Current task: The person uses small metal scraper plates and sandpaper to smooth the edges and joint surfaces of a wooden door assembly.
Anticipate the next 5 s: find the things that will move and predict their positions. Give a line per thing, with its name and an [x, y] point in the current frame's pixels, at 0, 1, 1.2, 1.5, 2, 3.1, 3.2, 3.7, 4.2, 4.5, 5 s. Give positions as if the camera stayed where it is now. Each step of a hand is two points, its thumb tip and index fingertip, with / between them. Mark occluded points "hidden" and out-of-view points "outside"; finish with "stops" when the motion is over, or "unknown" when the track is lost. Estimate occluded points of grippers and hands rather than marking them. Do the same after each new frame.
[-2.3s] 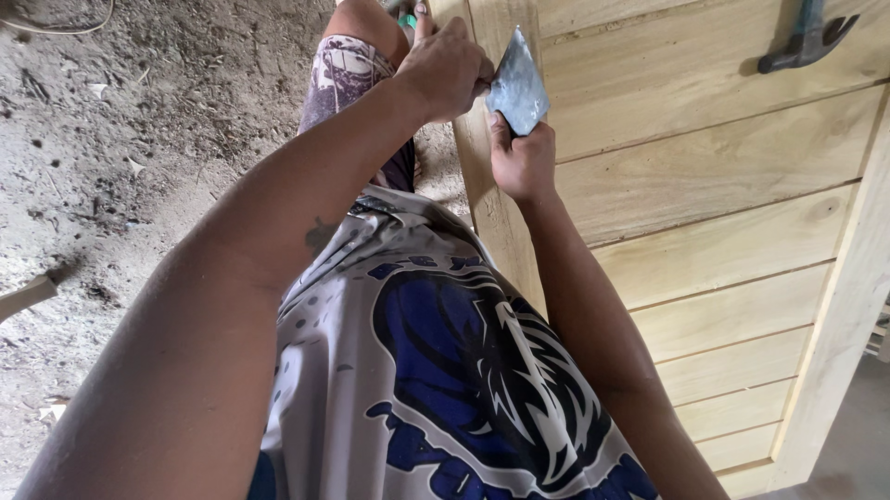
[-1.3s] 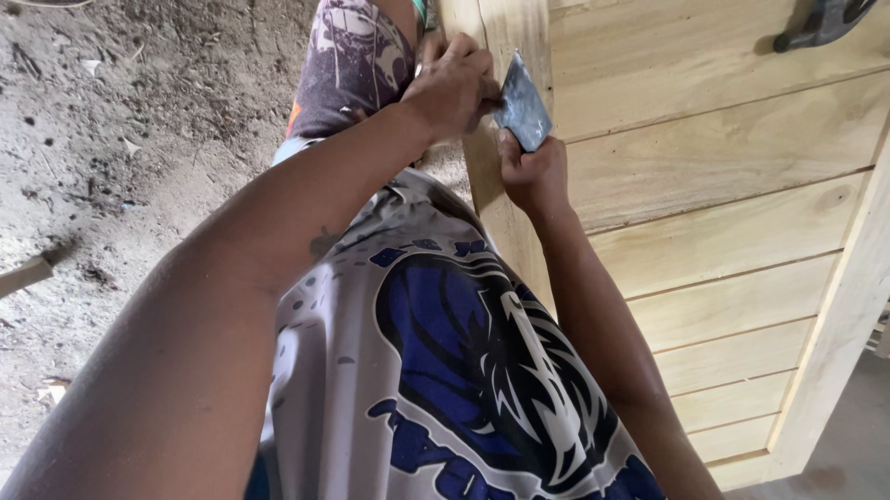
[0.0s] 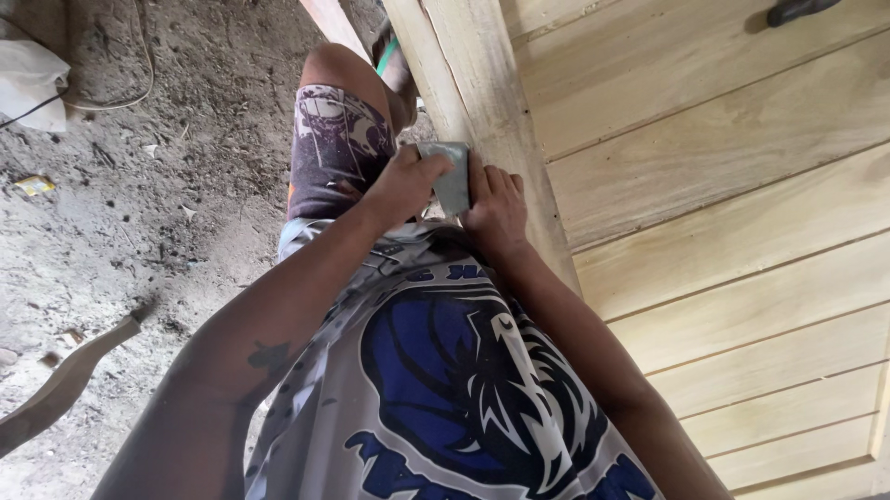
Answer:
small metal scraper plate: [446, 175] [449, 167] [446, 156] [392, 67] [619, 198] [575, 229] [544, 235] [527, 248] [526, 241] [519, 239] [512, 230]
left hand: [440, 180]/[454, 166] [443, 156]/[438, 164] [449, 140]/[439, 163] [386, 52]/[381, 40] [492, 128]/[515, 109] [506, 187]/[483, 185] [515, 203]/[491, 207] [527, 208]/[508, 222] [541, 206]/[515, 220] [528, 198]/[504, 210] [516, 191]/[494, 204]
right hand: [465, 191]/[475, 146] [471, 181]/[478, 134] [462, 187]/[476, 125] [424, 97]/[445, 16] [582, 205]/[578, 199] [537, 233]/[517, 234] [521, 234]/[512, 236] [534, 239]/[511, 232] [527, 231]/[512, 218] [526, 228]/[511, 218] [519, 218]/[504, 210]

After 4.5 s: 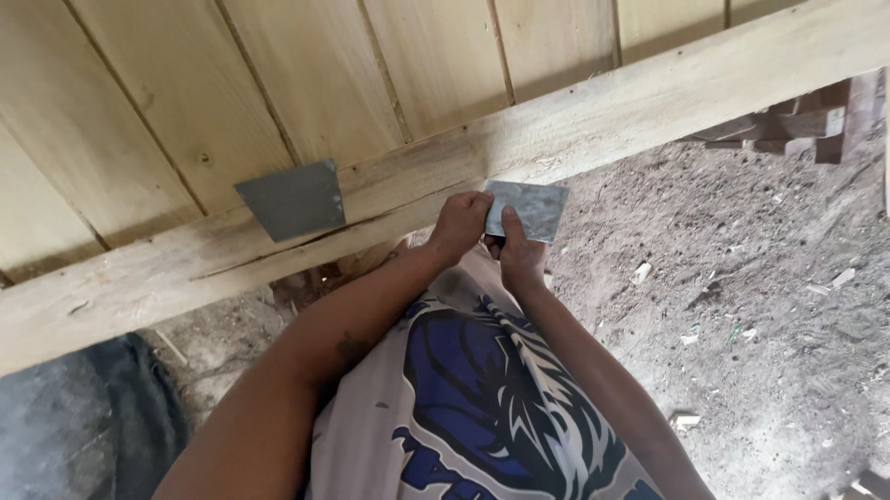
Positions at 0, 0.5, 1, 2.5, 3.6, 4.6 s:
small metal scraper plate: [526, 211] [520, 209] [523, 210] [517, 212] [511, 212] [566, 142]
left hand: [489, 191]/[495, 215] [488, 191]/[495, 215] [490, 193]/[492, 217] [486, 193]/[479, 213] [478, 184]/[469, 207] [481, 204]/[483, 177]
right hand: [509, 209]/[496, 219] [502, 207]/[491, 219] [504, 207]/[494, 222] [496, 207]/[483, 223] [481, 206]/[462, 221] [565, 167]/[571, 161]

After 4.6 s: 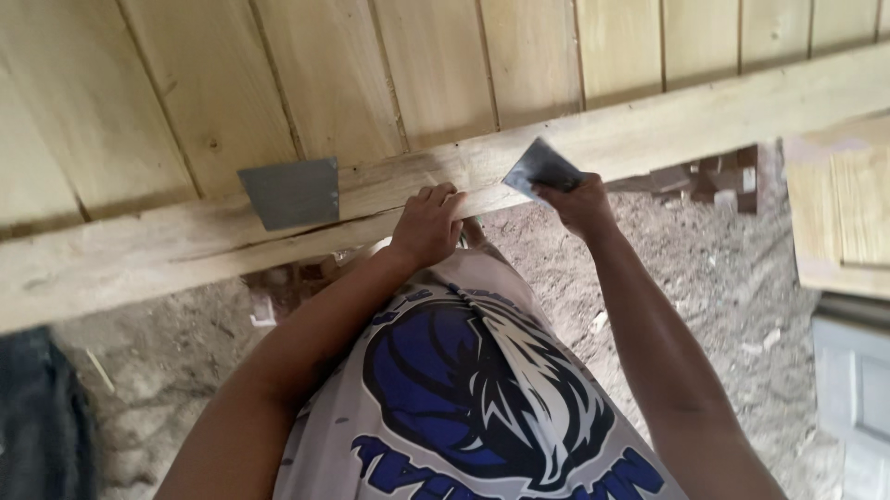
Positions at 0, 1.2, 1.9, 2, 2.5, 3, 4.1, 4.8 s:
small metal scraper plate: [541, 171] [519, 158] [537, 158] [535, 160] [533, 162] [476, 147] [548, 172] [514, 172]
left hand: [458, 219]/[462, 194] [462, 177]/[461, 166] [487, 209]/[478, 211] [487, 213]/[477, 217] [465, 265]/[456, 267] [470, 210]/[462, 202] [495, 197]/[493, 187] [489, 198]/[497, 178]
right hand: [538, 193]/[543, 189] [515, 174]/[510, 160] [541, 175]/[534, 172] [540, 177]/[537, 177] [536, 171]/[534, 171] [493, 161]/[504, 158] [554, 172]/[540, 159] [519, 182]/[520, 171]

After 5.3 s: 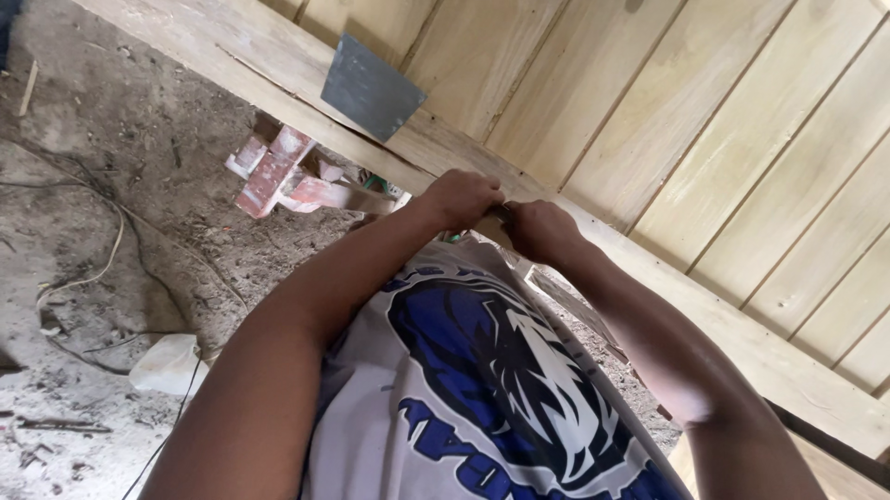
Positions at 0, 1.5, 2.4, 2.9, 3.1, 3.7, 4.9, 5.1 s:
small metal scraper plate: [501, 211] hidden [517, 245] [513, 262] [513, 266] [509, 263] [505, 275] [504, 270]
left hand: [491, 215]/[490, 206] [458, 216]/[456, 211] [507, 237]/[506, 254] [497, 232]/[492, 253] [497, 238]/[488, 258] [506, 234]/[499, 248] [504, 245]/[486, 262] [505, 243]/[490, 261]
right hand: [506, 228]/[501, 219] [471, 228]/[465, 227] [536, 257]/[535, 239] [540, 249]/[532, 270] [540, 253]/[532, 271] [535, 250]/[524, 263] [534, 261]/[521, 273] [532, 260]/[521, 274]

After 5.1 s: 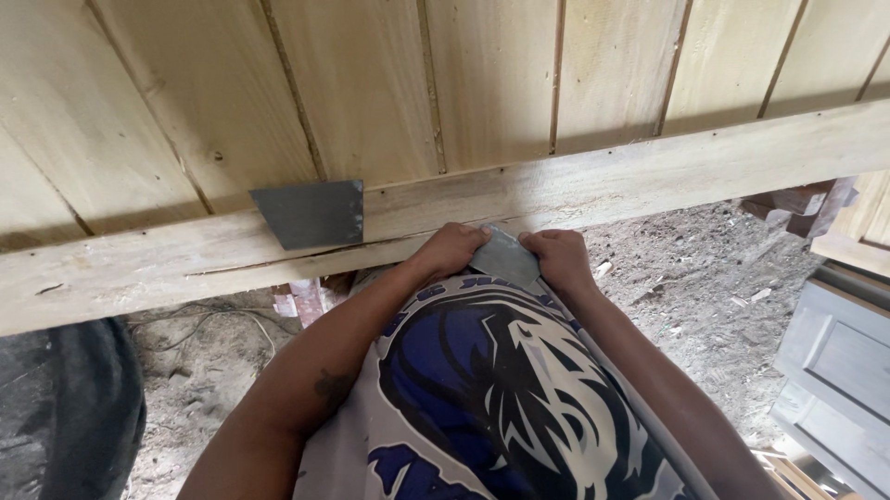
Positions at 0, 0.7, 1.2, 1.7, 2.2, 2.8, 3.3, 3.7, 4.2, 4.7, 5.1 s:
small metal scraper plate: [505, 257] [504, 260] [497, 254] [528, 191] [577, 183] [556, 164] [579, 162] [520, 154] [481, 158] [467, 202] [469, 204]
left hand: [491, 229]/[489, 252] [486, 231]/[482, 252] [474, 228]/[469, 242] [504, 179]/[515, 196] [450, 213]/[447, 210] [364, 289]/[372, 275] [421, 242]/[424, 215] [426, 185]/[419, 181] [424, 170]/[420, 164] [432, 182]/[443, 191] [439, 184]/[451, 192]
right hand: [524, 235]/[524, 250] [526, 239]/[524, 248] [519, 235]/[516, 239] [536, 228]/[536, 193] [588, 190]/[588, 183] [559, 156]/[558, 156] [575, 165]/[580, 151] [518, 162]/[513, 153] [472, 178]/[468, 170] [468, 209]/[443, 182] [472, 210]/[447, 183]

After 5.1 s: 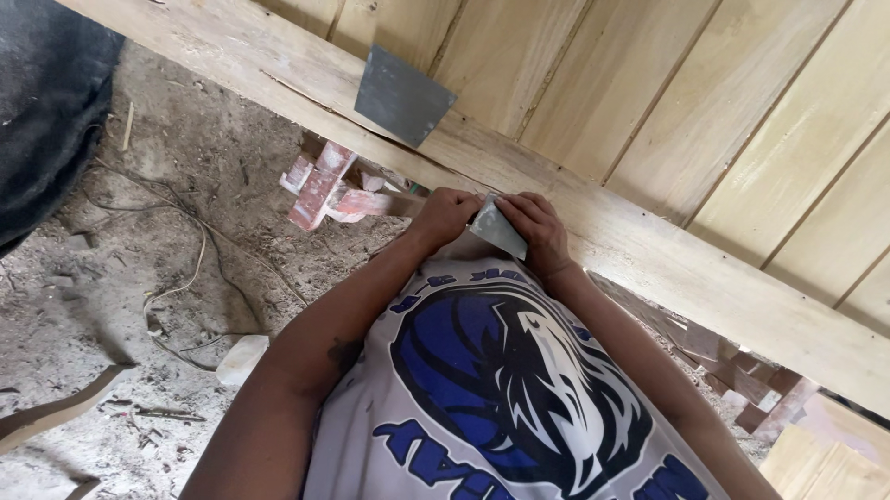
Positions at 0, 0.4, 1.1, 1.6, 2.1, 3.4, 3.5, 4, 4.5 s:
small metal scraper plate: [498, 228] [490, 233] [471, 191] [543, 175] [482, 145] [444, 132] [442, 133] [446, 136] [552, 158]
left hand: [482, 199]/[483, 213] [485, 208]/[479, 225] [471, 173]/[471, 185] [451, 186]/[455, 179] [446, 169]/[451, 163] [425, 162]/[429, 158] [424, 162]/[429, 156] [428, 166]/[430, 161] [428, 186]/[421, 157]
right hand: [500, 233]/[498, 199] [501, 229]/[498, 199] [499, 203]/[490, 193] [524, 192]/[524, 187] [468, 173]/[471, 173] [455, 158]/[461, 153] [455, 159]/[460, 156] [454, 163]/[463, 156] [533, 184]/[534, 168]

